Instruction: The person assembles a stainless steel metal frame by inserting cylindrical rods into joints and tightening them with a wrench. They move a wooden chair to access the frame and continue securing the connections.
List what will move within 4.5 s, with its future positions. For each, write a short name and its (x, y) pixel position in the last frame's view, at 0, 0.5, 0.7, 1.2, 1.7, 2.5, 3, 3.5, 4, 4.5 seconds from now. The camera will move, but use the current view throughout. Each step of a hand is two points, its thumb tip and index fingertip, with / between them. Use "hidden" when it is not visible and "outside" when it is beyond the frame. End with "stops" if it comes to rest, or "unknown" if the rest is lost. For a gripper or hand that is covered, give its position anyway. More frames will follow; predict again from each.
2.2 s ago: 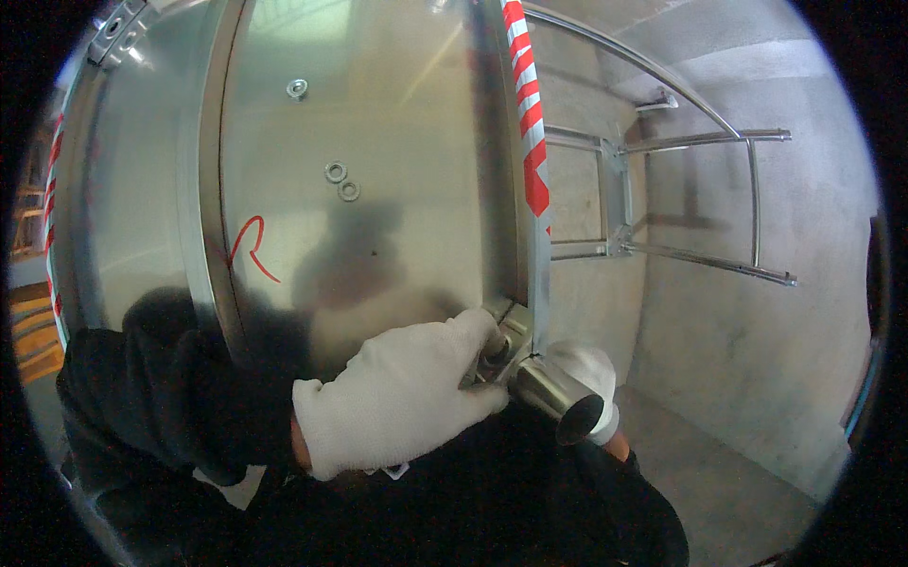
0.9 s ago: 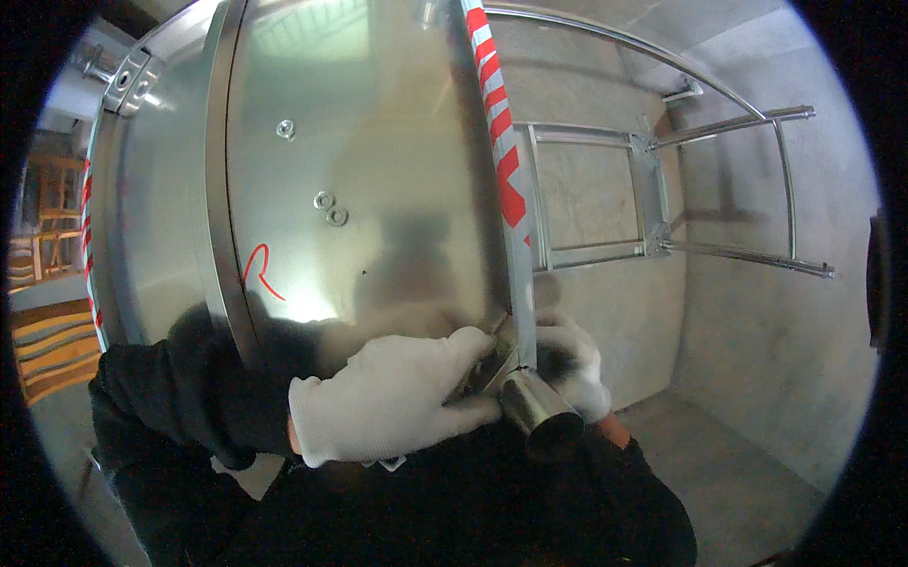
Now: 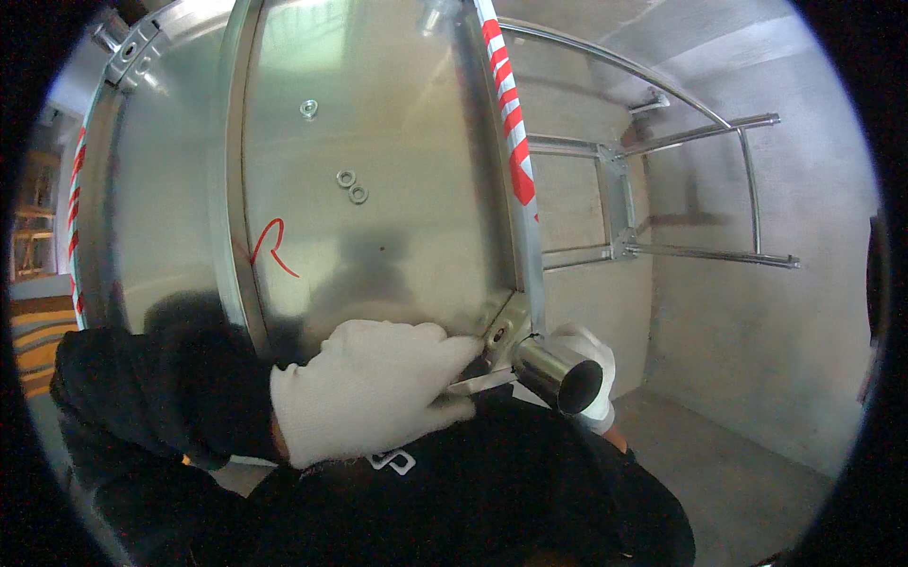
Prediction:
stainless steel tube post: (556, 374) (587, 388) (591, 394) (597, 419) (582, 397) (568, 391) (559, 380) (569, 398) (585, 409) (544, 381)
left hand: (463, 414)/(464, 358) (445, 385)/(456, 353) (453, 391)/(471, 354) (442, 405)/(467, 361) (448, 395)/(472, 350) (455, 388)/(462, 355) (478, 405)/(464, 369) (462, 388)/(467, 354) (449, 392)/(460, 356) (479, 410)/(496, 333)
right hand: (529, 374)/(537, 350) (542, 387)/(548, 363) (549, 393)/(552, 368) (553, 414)/(552, 383) (545, 388)/(550, 375) (541, 391)/(544, 365) (535, 387)/(535, 362) (551, 396)/(546, 371) (556, 406)/(552, 372) (517, 367)/(523, 326)

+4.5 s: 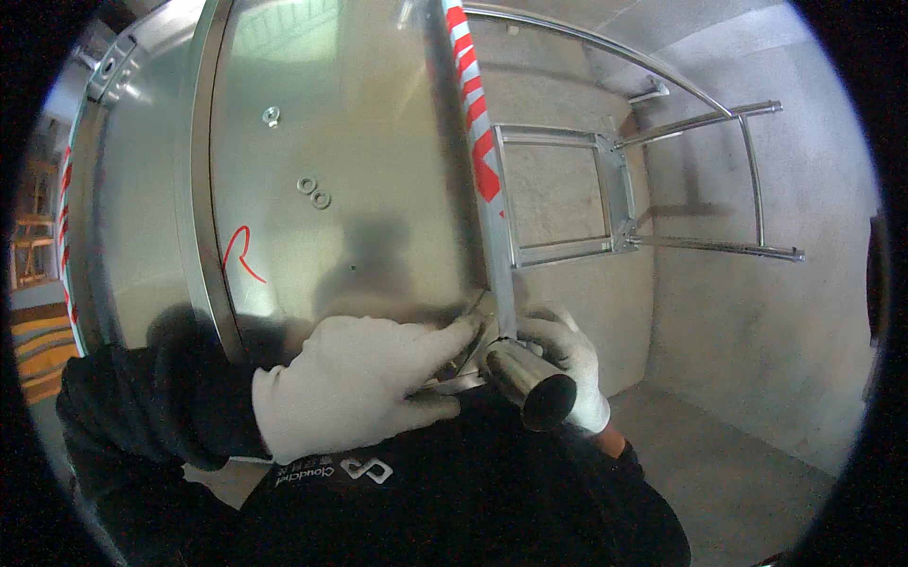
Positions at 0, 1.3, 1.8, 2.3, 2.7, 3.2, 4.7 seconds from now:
stainless steel tube post: (529, 383) (515, 375) (509, 373) (518, 389) (520, 391) (525, 371) (551, 384)
left hand: (452, 414)/(471, 334) (425, 387)/(413, 366) (449, 387)/(430, 357) (499, 414)/(562, 355) (525, 395)/(518, 367) (535, 402)/(529, 340) (463, 353)/(462, 328)
right hand: (502, 367)/(508, 325) (515, 384)/(509, 352) (503, 379)/(504, 357) (487, 372)/(494, 347) (489, 372)/(489, 346) (500, 365)/(506, 346) (518, 392)/(520, 365)

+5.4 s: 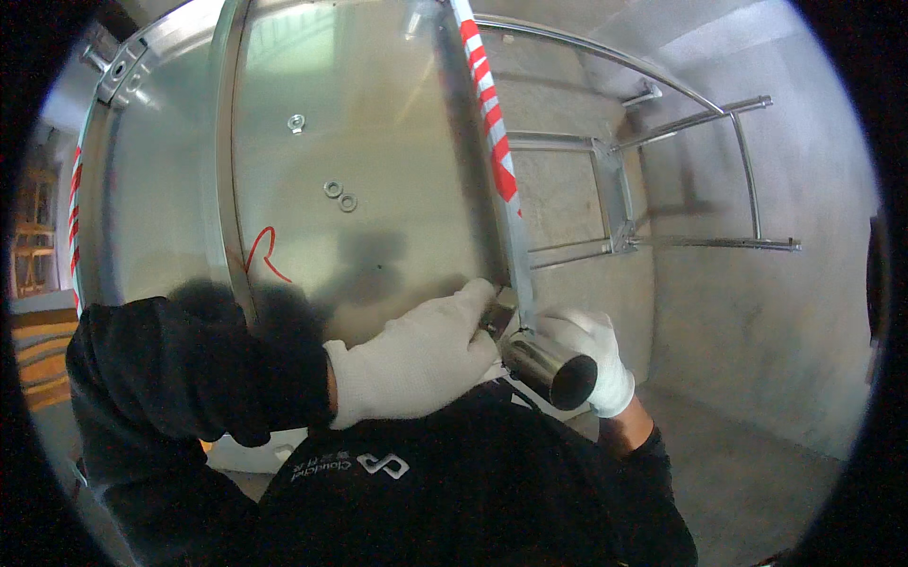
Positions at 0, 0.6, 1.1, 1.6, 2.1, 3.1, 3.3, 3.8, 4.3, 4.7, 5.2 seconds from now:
left hand: (482, 337)/(473, 323) (442, 305)/(452, 284) (462, 327)/(470, 300) (461, 315)/(468, 305) (464, 329)/(473, 309) (455, 323)/(458, 303) (443, 337)/(459, 320) (463, 327)/(467, 308) (469, 329)/(467, 304) (466, 331)/(464, 314) (452, 333)/(455, 314)
right hand: (526, 358)/(530, 325) (518, 356)/(517, 317) (517, 360)/(518, 316) (514, 360)/(515, 315) (511, 362)/(513, 315) (513, 366)/(510, 316) (513, 364)/(509, 316) (513, 363)/(510, 315) (513, 361)/(511, 319) (508, 368)/(512, 341) (496, 371)/(505, 349)

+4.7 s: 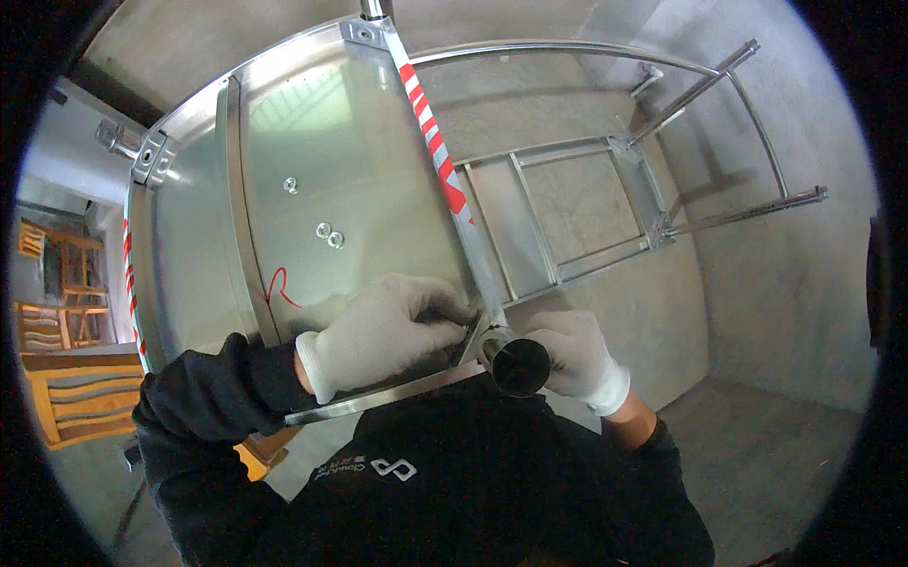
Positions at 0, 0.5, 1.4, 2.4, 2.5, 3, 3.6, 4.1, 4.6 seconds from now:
right hand: (516, 372)/(515, 346) (501, 376)/(508, 354) (501, 371)/(502, 356) (506, 363)/(506, 352) (506, 365)/(508, 350) (505, 375)/(510, 353) (508, 372)/(508, 352) (511, 367)/(507, 350) (549, 336)/(536, 325)

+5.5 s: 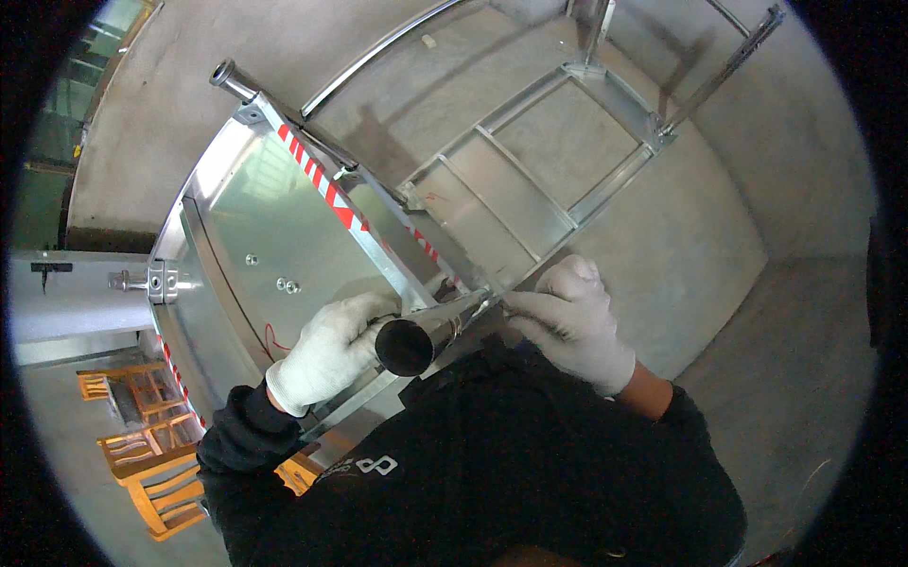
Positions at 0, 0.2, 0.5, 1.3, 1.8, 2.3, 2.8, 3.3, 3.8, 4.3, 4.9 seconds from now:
small metal hex key: (508, 316) (520, 320) (511, 344) (476, 333) (454, 335) (449, 331) (456, 338) (464, 359) (471, 332) (453, 329) (466, 350)
right hand: (516, 324)/(513, 301) (520, 332)/(513, 308) (510, 353)/(495, 324) (485, 345)/(473, 327) (475, 346)/(464, 328) (480, 344)/(466, 329) (467, 347)/(458, 332) (459, 335)/(450, 340) (480, 348)/(472, 326) (474, 343)/(463, 327) (462, 330)/(443, 341)

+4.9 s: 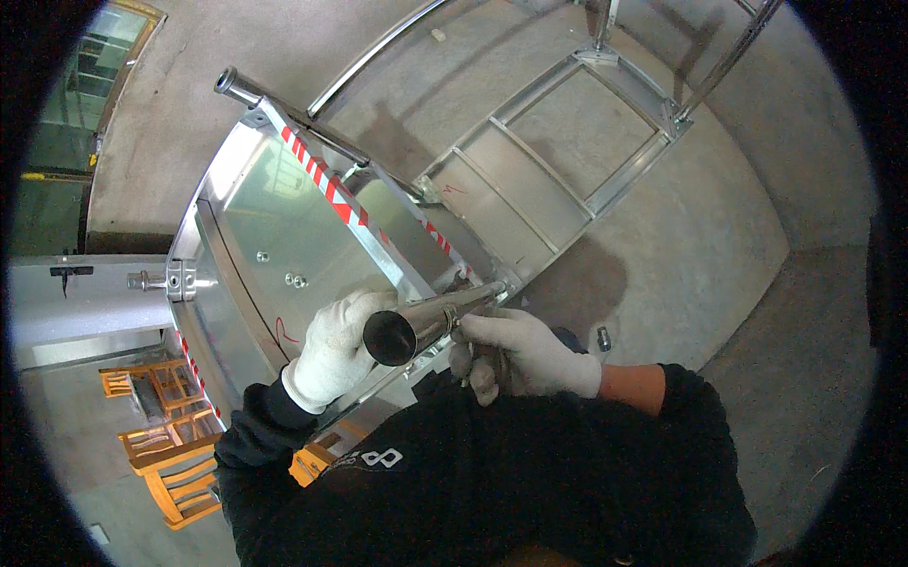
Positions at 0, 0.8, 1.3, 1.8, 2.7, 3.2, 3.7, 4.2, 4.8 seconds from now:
small metal hex key: (465, 342) (456, 316) (457, 321) (459, 326) (458, 321) (461, 329) (463, 337) (466, 346) (457, 322)
right hand: (460, 322)/(444, 333) (479, 334)/(464, 318) (473, 333)/(466, 318) (463, 321)/(449, 334) (475, 335)/(463, 316) (481, 325)/(473, 313) (481, 331)/(470, 318) (462, 324)/(452, 340) (479, 334)/(465, 318)

